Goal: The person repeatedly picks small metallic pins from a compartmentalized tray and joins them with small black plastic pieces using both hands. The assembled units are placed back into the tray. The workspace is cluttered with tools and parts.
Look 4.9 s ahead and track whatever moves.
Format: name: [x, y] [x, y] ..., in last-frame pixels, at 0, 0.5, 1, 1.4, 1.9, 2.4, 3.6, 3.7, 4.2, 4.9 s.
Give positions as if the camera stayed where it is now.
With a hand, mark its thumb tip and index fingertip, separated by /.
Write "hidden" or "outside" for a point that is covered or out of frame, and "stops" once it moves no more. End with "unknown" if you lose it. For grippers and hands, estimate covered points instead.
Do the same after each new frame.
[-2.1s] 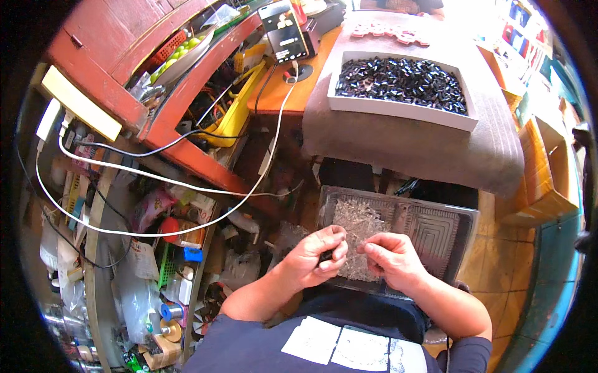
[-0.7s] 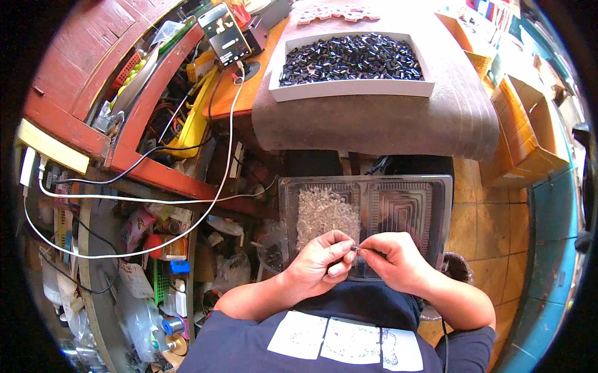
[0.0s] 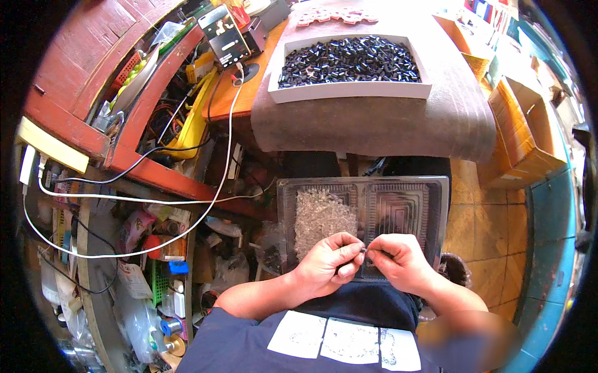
handful of small metal pins: [364, 250] [375, 256] [386, 263] [384, 259] [359, 251] [361, 243] hidden hidden hidden hidden
left hand: [354, 244]/[359, 245] [347, 239]/[362, 239] [342, 241]/[353, 241] [341, 242]/[347, 243] [347, 247]/[349, 246] [348, 240]/[350, 242] [330, 229]/[341, 228] [331, 231]/[342, 230] [324, 234]/[334, 233] [328, 240]/[339, 239]
right hand: [372, 255]/[372, 254] [389, 241]/[394, 238] [375, 243]/[369, 242] [372, 242]/[366, 237] [363, 245]/[365, 247] [369, 241]/[368, 244] [373, 264]/[372, 262] [376, 264]/[375, 261] [388, 255]/[389, 253] [385, 246]/[386, 243]

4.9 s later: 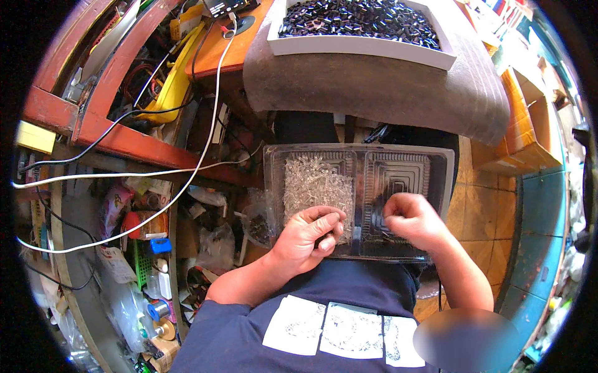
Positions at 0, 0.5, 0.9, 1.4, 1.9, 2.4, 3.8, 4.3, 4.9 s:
handful of small black plastic pieces: hidden [337, 242] [346, 245] [346, 242] [347, 245] [349, 250] [353, 244] [342, 243] [341, 246]
handful of small metal pins: hidden [405, 231] [410, 234] [410, 238] [409, 242] [407, 247] [407, 242] [397, 243] [393, 231]
left hand: [330, 215]/[342, 215] [346, 222]/[357, 222] [353, 222]/[363, 230] [354, 221]/[367, 224] [356, 226]/[365, 228] [360, 227]/[367, 227] [358, 221]/[374, 221] [348, 220]/[364, 220] [347, 224]/[363, 225]
right hand: [390, 223]/[390, 220] [403, 213]/[402, 216] [405, 213]/[404, 216] [407, 217]/[406, 220] [406, 223]/[404, 224] [400, 224]/[401, 228] [402, 221]/[400, 213] [396, 226]/[387, 217] [394, 231]/[387, 220]

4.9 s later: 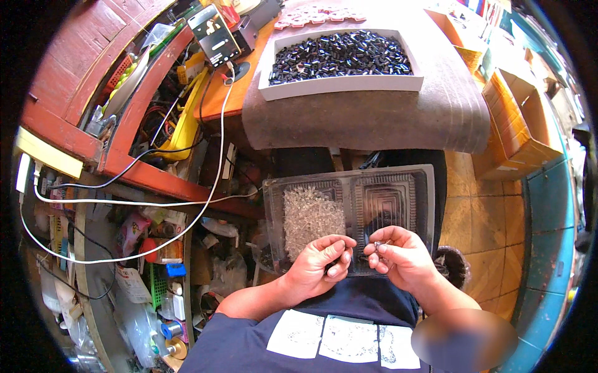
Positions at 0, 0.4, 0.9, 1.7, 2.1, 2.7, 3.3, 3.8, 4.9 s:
handful of small black plastic pieces: [333, 263] [335, 266] [337, 267] [340, 266] [337, 252] [329, 259] [332, 261] [333, 266] [338, 266]
handful of small metal pins: [380, 246] [370, 251] [385, 266] [358, 250] [371, 251] [388, 253] [380, 254] [385, 266] [368, 250]
left hand: [337, 243]/[351, 243] [341, 244]/[358, 246] [342, 250]/[351, 251] [342, 243]/[348, 245] [352, 251]/[352, 250] [332, 238]/[345, 236] [326, 235]/[349, 251] [328, 243]/[348, 263] [342, 245]/[355, 245]
right hand: [381, 246]/[375, 237] [378, 249]/[371, 243] [376, 248]/[379, 249] [364, 250]/[369, 256] [363, 255]/[366, 261] [387, 245]/[382, 237] [379, 246]/[373, 237] stops

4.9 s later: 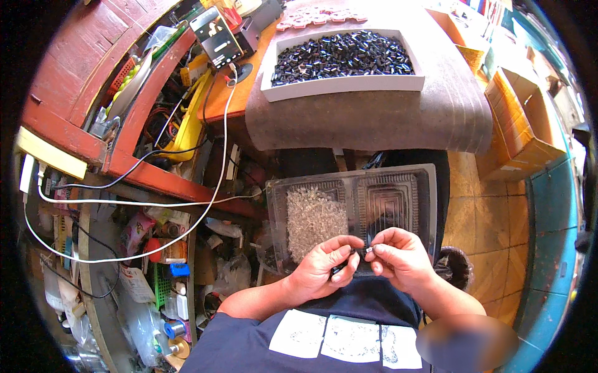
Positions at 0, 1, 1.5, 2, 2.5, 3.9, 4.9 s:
handful of small metal pins: [370, 250] [366, 249] [390, 254] [382, 254] [382, 258] [366, 254] [365, 257]
left hand: [344, 245]/[357, 245] [350, 242]/[356, 246] [343, 246]/[352, 241] [348, 250]/[356, 247] [337, 241]/[348, 244] [352, 251]/[358, 248] [354, 254]/[360, 251]
right hand: [379, 245]/[376, 242] [373, 247]/[374, 249] [386, 237]/[386, 234] [383, 243]/[377, 235] [381, 243]/[374, 240] [374, 250]/[371, 249] [371, 253]/[371, 255]

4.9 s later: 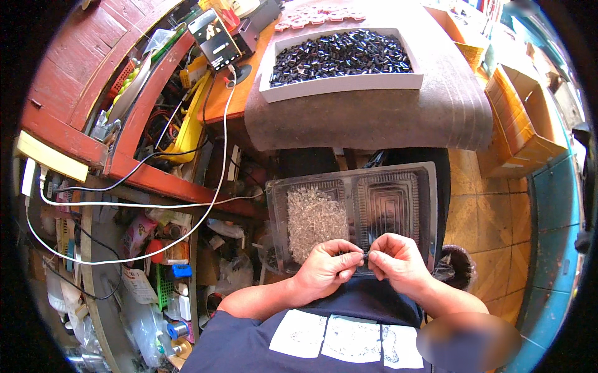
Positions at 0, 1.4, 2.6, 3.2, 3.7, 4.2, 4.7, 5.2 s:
handful of small metal pins: [365, 256] [382, 251] [370, 257] [370, 251] [364, 256] [363, 261] [367, 255] [386, 248]
left hand: [355, 253]/[360, 251] [345, 250]/[359, 247] [348, 251]/[359, 249] [349, 252]/[356, 252] [348, 254]/[360, 254] [354, 258]/[361, 256] [350, 248]/[362, 253] [341, 246]/[352, 244]
right hand: [371, 252]/[372, 255] [382, 247]/[375, 238] [380, 246]/[379, 248] [379, 246]/[375, 250] [370, 254]/[373, 256] [366, 260]/[369, 262] [373, 254]/[376, 257] [388, 243]/[381, 234]

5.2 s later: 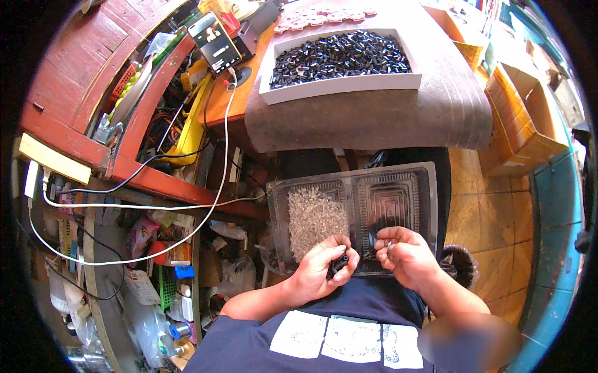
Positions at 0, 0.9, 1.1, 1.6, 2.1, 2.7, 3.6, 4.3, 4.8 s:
handful of small metal pins: [387, 248] [369, 253] [372, 252] [367, 254] [361, 264] [369, 257] [378, 256] [370, 256] [372, 254]
left hand: [341, 246]/[353, 244] [346, 249]/[357, 247] [346, 248]/[356, 247] [345, 248]/[350, 252] [352, 254]/[356, 257] [341, 243]/[353, 245] [328, 236]/[341, 244] [340, 250]/[352, 249] [344, 251]/[354, 250]
right hand: [388, 243]/[382, 234] [379, 248]/[377, 248] [377, 250]/[379, 255] [372, 255]/[370, 260] [363, 265]/[366, 269] [371, 257]/[374, 263] [382, 248]/[373, 241] [381, 249]/[377, 251] [383, 245]/[375, 247]

